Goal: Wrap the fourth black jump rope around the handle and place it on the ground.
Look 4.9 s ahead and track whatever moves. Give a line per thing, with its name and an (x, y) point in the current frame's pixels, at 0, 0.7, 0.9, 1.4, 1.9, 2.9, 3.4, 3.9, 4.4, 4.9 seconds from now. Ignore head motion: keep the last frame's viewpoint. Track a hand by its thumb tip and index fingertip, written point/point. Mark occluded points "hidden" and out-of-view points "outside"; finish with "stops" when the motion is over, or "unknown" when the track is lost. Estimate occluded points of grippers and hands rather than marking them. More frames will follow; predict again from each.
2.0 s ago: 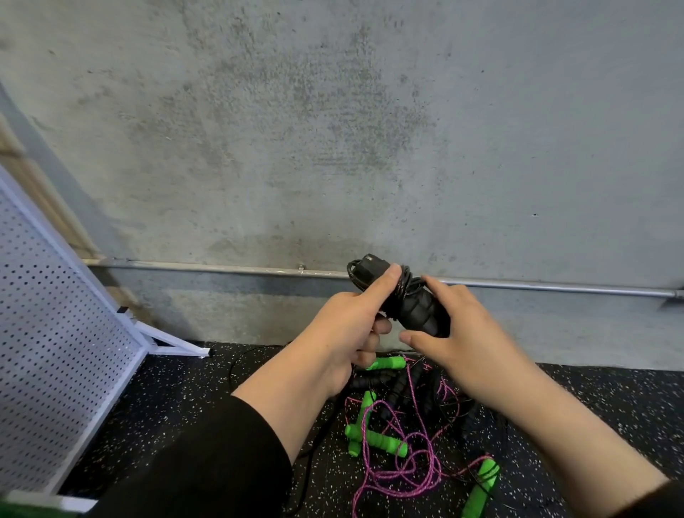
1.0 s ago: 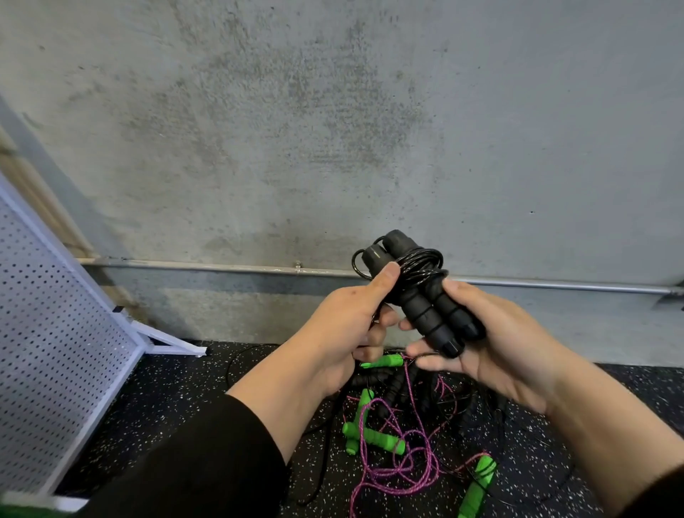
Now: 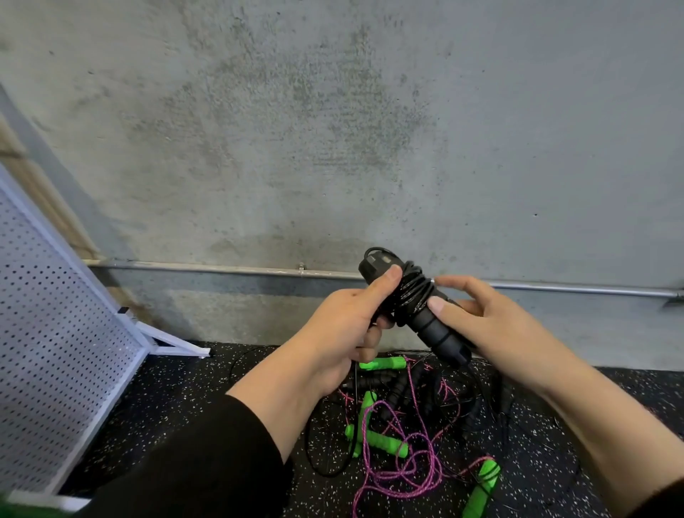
black jump rope: (415, 301) (437, 318) (444, 310) (432, 311) (426, 309) (441, 300) (442, 303) (439, 303) (440, 296) (423, 304)
left hand: (399, 269)/(390, 310) (415, 292)/(399, 316) (423, 296)/(418, 324) (402, 328)/(401, 317) (393, 328)/(407, 324) (396, 275)/(414, 252) (386, 264)/(396, 239) (393, 274)/(395, 255) (390, 276)/(394, 252) (379, 296)/(392, 274)
right hand: (427, 301)/(424, 284) (441, 292)/(423, 291) (431, 292)/(428, 291) (437, 295)/(428, 271) (411, 319)/(413, 265) (419, 285)/(435, 264) (423, 279)/(435, 263) (423, 282)/(436, 263) (411, 301)/(430, 268) (398, 329)/(413, 277)

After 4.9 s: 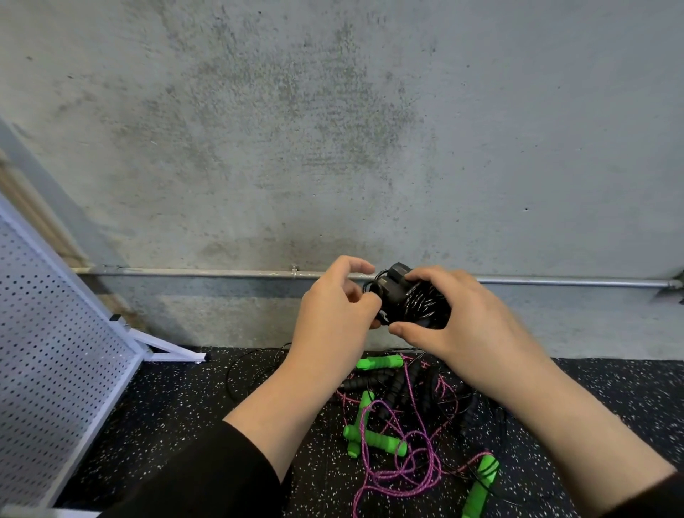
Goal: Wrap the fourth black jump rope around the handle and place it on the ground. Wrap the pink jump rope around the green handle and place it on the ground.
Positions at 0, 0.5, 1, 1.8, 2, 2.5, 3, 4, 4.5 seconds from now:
black jump rope: (414, 302) (408, 319) (387, 336) (382, 307) (338, 315) (253, 364) (206, 404) (233, 485) (243, 467)
left hand: (370, 296)/(381, 273) (376, 300)/(378, 300) (364, 319)/(373, 317) (361, 277)/(380, 299) (342, 274)/(352, 291) (257, 303)/(280, 325) (215, 363)/(231, 374) (229, 466)/(225, 458) (240, 424)/(232, 415)
right hand: (389, 329)/(403, 275) (385, 345)/(395, 297) (376, 357)/(383, 310) (379, 328)/(382, 280) (343, 331)/(336, 292) (270, 340)/(272, 332) (212, 388)/(229, 378) (239, 483)/(258, 459) (263, 432)/(275, 426)

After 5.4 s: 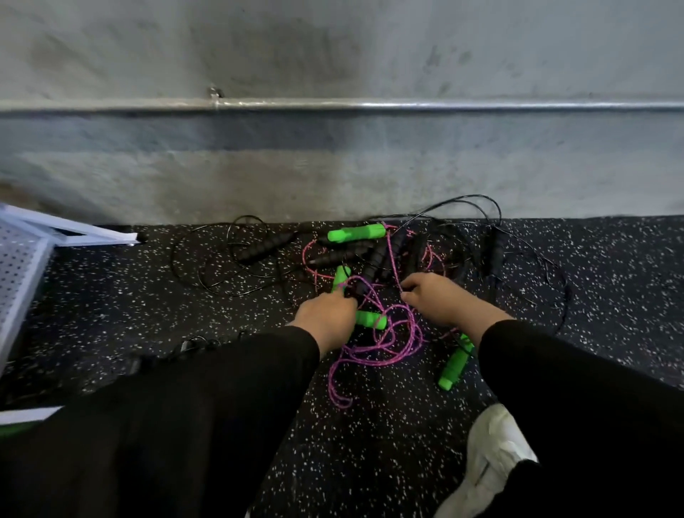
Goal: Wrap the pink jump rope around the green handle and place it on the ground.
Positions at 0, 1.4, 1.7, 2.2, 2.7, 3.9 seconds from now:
pink jump rope with green handles: (379, 326) (368, 304) (367, 302) (370, 288) (375, 285) (400, 126)
left hand: (346, 317)/(345, 314) (340, 299)/(334, 281) (355, 287)/(345, 296) (306, 253)/(295, 252) (323, 236)/(325, 259) (458, 37)/(442, 39)
right hand: (402, 296)/(403, 288) (369, 302)/(367, 286) (361, 299)/(360, 286) (384, 284)/(379, 273) (387, 274)/(404, 277) (522, 25)/outside

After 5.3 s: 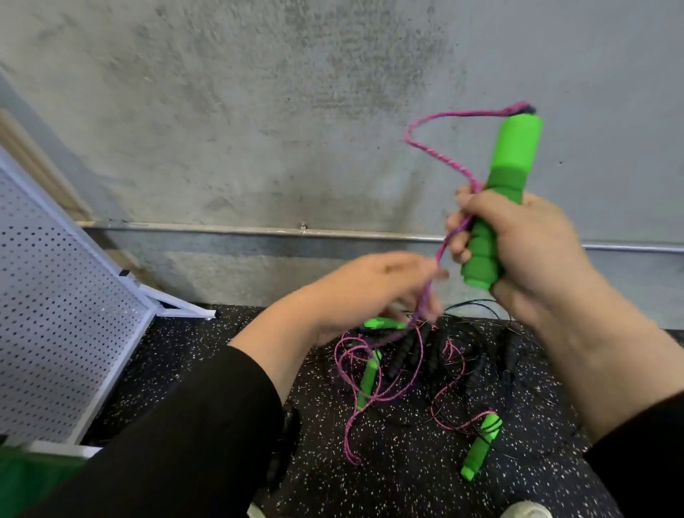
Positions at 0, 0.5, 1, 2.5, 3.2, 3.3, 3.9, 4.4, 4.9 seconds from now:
pink jump rope with green handles: (470, 219) (413, 268) (492, 225) (404, 277) (421, 262) (416, 261) (470, 222) (444, 260) (399, 282)
left hand: (437, 265)/(442, 284) (373, 202)/(392, 217) (384, 236)/(400, 255) (349, 193)/(370, 213) (359, 199)/(389, 205) (367, 196)/(398, 200) (427, 287)/(419, 316) (376, 222)/(386, 229) (343, 192)/(349, 192)
right hand: (455, 200)/(458, 199) (395, 271)/(392, 262) (462, 203)/(464, 199) (401, 295)/(407, 287) (405, 259)/(413, 244) (391, 264)/(398, 248) (461, 195)/(471, 186) (433, 266)/(439, 255) (383, 311)/(391, 296)

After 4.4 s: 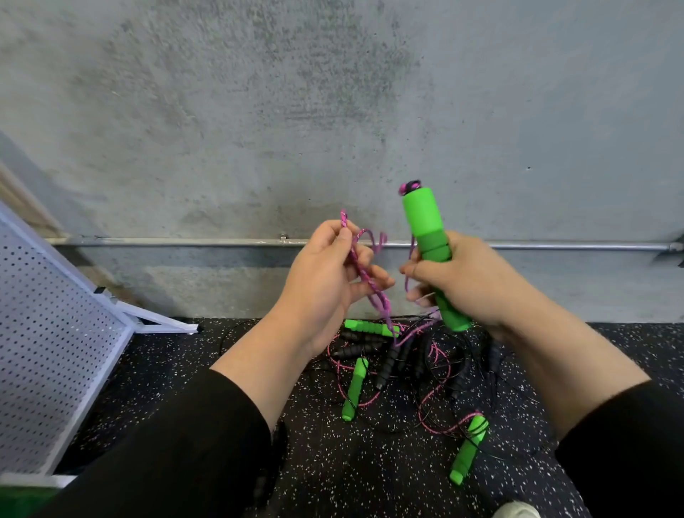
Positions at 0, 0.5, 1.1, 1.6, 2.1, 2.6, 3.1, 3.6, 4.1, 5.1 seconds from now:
pink jump rope with green handles: (417, 267) (373, 291) (431, 257) (406, 280) (405, 283) (420, 281) (394, 287) (406, 302) (385, 275) (405, 249)
left hand: (349, 231)/(359, 239) (313, 204)/(319, 204) (388, 277)/(389, 293) (357, 255)/(378, 260) (366, 238)/(381, 256) (394, 297)/(388, 313) (355, 263)/(372, 254) (389, 272)/(391, 284) (363, 243)/(370, 255) (320, 190)/(347, 238)
right hand: (407, 273)/(412, 262) (359, 320)/(367, 305) (406, 223)/(423, 216) (387, 262)/(395, 247) (381, 274)/(390, 263) (402, 235)/(409, 224) (388, 260)/(388, 247) (415, 235)/(426, 249) (377, 272)/(373, 272) (416, 265)/(381, 261)

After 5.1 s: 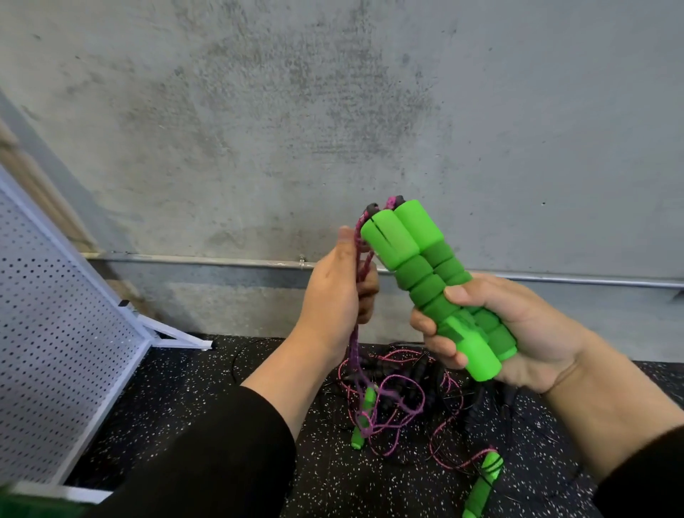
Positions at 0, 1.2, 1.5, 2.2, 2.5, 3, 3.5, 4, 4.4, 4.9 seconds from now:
pink jump rope with green handles: (427, 283) (399, 290) (396, 292) (426, 284) (399, 288) (410, 296) (417, 275) (384, 298) (399, 285) (406, 269)
left hand: (349, 225)/(371, 269) (403, 259)/(400, 300) (388, 265)/(383, 292) (410, 272)/(412, 312) (395, 254)/(406, 305) (394, 258)/(385, 287) (393, 260)/(406, 298) (383, 260)/(377, 294) (382, 251)/(379, 279) (382, 243)/(406, 290)
right hand: (439, 300)/(405, 293) (410, 323)/(398, 256) (390, 298)/(393, 261) (425, 314)/(422, 252) (417, 317)/(400, 246) (417, 297)/(399, 300) (439, 316)/(418, 266) (381, 334)/(382, 261) (437, 267)/(389, 291) (424, 296)/(415, 260)

